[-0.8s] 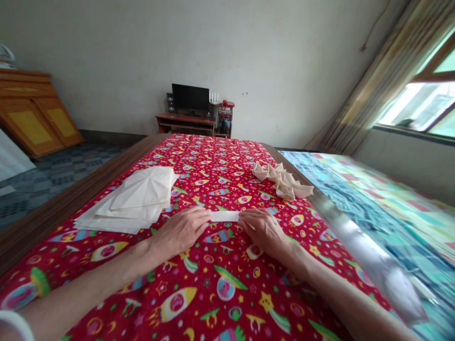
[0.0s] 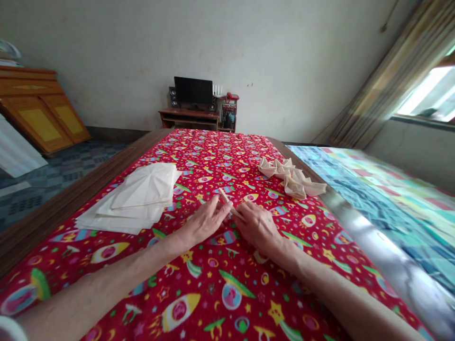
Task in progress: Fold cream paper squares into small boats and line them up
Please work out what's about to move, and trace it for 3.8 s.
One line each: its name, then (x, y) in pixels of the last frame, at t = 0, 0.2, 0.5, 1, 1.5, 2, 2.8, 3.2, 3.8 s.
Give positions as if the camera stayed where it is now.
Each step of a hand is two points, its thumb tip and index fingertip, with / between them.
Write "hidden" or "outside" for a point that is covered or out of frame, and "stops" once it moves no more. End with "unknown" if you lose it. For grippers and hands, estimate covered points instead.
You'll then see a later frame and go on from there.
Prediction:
cream folded paper boat: (227, 201) (227, 210) (231, 222) (233, 221) (233, 219) (234, 220) (253, 200) (295, 176) (293, 179)
right hand: (238, 215)/(240, 220) (227, 222)/(233, 223) (233, 213)/(231, 216) (239, 215)/(245, 226) (242, 215)/(248, 225) (237, 214)/(235, 207) (257, 199)/(251, 199) (303, 176)/(300, 180) (300, 181)/(297, 184)

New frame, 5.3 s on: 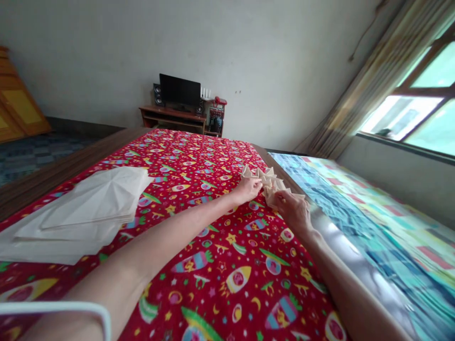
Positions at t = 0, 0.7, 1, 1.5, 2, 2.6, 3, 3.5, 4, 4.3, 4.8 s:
left hand: (261, 184)/(264, 189) (268, 184)/(270, 191) (262, 189)/(270, 182) (233, 225)/(246, 224) (162, 211)/(179, 203) (127, 214)/(134, 202) (125, 209)/(130, 205) (126, 210)/(129, 207) (118, 206)/(115, 213) (123, 209)/(122, 207) (126, 211)/(128, 205)
right hand: (279, 198)/(278, 199) (277, 200)/(277, 207) (276, 196)/(275, 201) (275, 195)/(275, 200) (247, 212)/(252, 222) (232, 226)/(240, 236) stops

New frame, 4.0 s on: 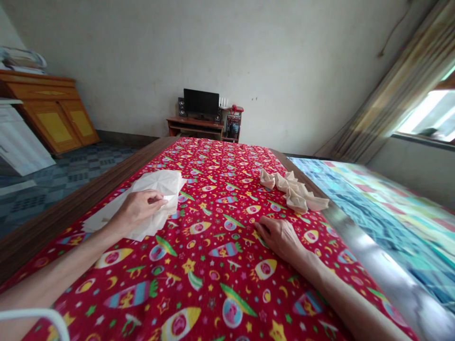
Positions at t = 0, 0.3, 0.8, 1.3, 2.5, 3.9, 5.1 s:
creased cream paper sheet: (157, 188) (157, 187) (157, 187) (157, 188) (233, 218) (235, 222) (234, 223)
left hand: (166, 200)/(162, 206) (168, 204)/(166, 202) (170, 205)/(170, 201) (164, 201)/(166, 201) (243, 254)/(247, 236) (213, 229)/(205, 240) (216, 224)/(205, 232)
right hand: (256, 224)/(261, 233) (257, 224)/(262, 233) (257, 224)/(262, 234) (256, 224)/(263, 233) (254, 239)/(242, 237) (254, 223)/(259, 237) (254, 221)/(257, 229)

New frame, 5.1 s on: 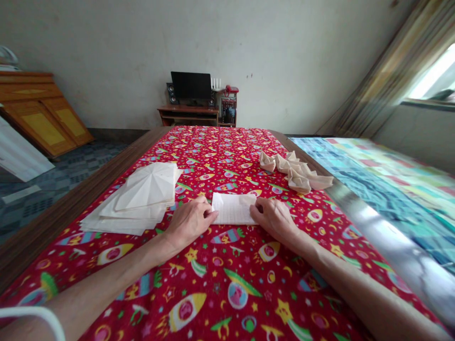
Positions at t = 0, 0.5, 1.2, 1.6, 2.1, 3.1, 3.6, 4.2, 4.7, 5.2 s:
creased cream paper sheet: (234, 209) (235, 209) (235, 209) (235, 209) (234, 209) (236, 209) (238, 209) (235, 206) (230, 196) (232, 214)
left hand: (216, 212)/(206, 221) (231, 219)/(240, 210) unknown
right hand: (255, 206)/(258, 214) (255, 208)/(258, 215) (255, 207)/(258, 214) (255, 207)/(258, 214) (257, 206)/(258, 205) (256, 247)/(247, 223) (252, 215)/(247, 199) (239, 222)/(237, 223) (252, 201)/(247, 203) (249, 211)/(248, 192)

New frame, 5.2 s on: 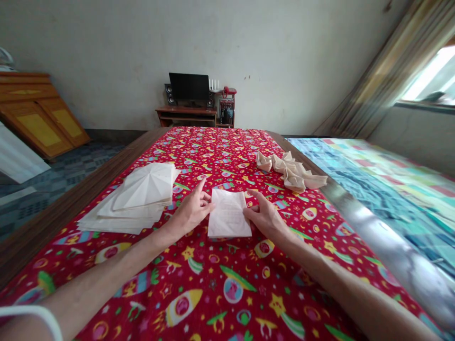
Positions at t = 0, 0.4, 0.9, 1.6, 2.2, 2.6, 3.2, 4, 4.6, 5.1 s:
creased cream paper sheet: (229, 213) (233, 213) (232, 213) (232, 205) stops
left hand: (214, 203)/(206, 175) (228, 250)/(238, 209) (223, 225)/(232, 217) (220, 208)/(215, 215) (222, 204)/(212, 211) (223, 205)/(211, 210) (235, 221)/(243, 209) (236, 228)/(246, 214) (229, 226)/(239, 213) (220, 226)/(232, 215)
right hand: (245, 210)/(245, 192) (248, 209)/(246, 195) (257, 226)/(242, 218) (248, 211)/(251, 221) (249, 208)/(252, 214) (248, 206)/(252, 213) (248, 206)/(252, 213) (247, 210)/(242, 204) (243, 223)/(241, 202) (241, 235)/(234, 213)

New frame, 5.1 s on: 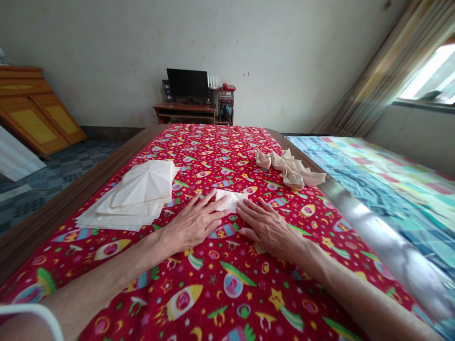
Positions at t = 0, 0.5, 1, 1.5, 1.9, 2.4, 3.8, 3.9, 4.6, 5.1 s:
left hand: (220, 223)/(232, 212) (209, 221)/(218, 212) (211, 217)/(217, 213) (217, 219)/(225, 205) (222, 232)/(225, 232) (221, 221)/(217, 228) (228, 232)/(239, 226) (228, 232)/(238, 225) (208, 238)/(231, 226) (207, 238)/(231, 226)
right hand: (241, 231)/(234, 210) (250, 222)/(241, 211) (246, 210)/(250, 212) (245, 218)/(246, 223) (245, 227)/(242, 228) (248, 233)/(242, 230) (248, 232)/(245, 233) (246, 233)/(243, 231) (248, 232)/(246, 231) (242, 237)/(239, 231)

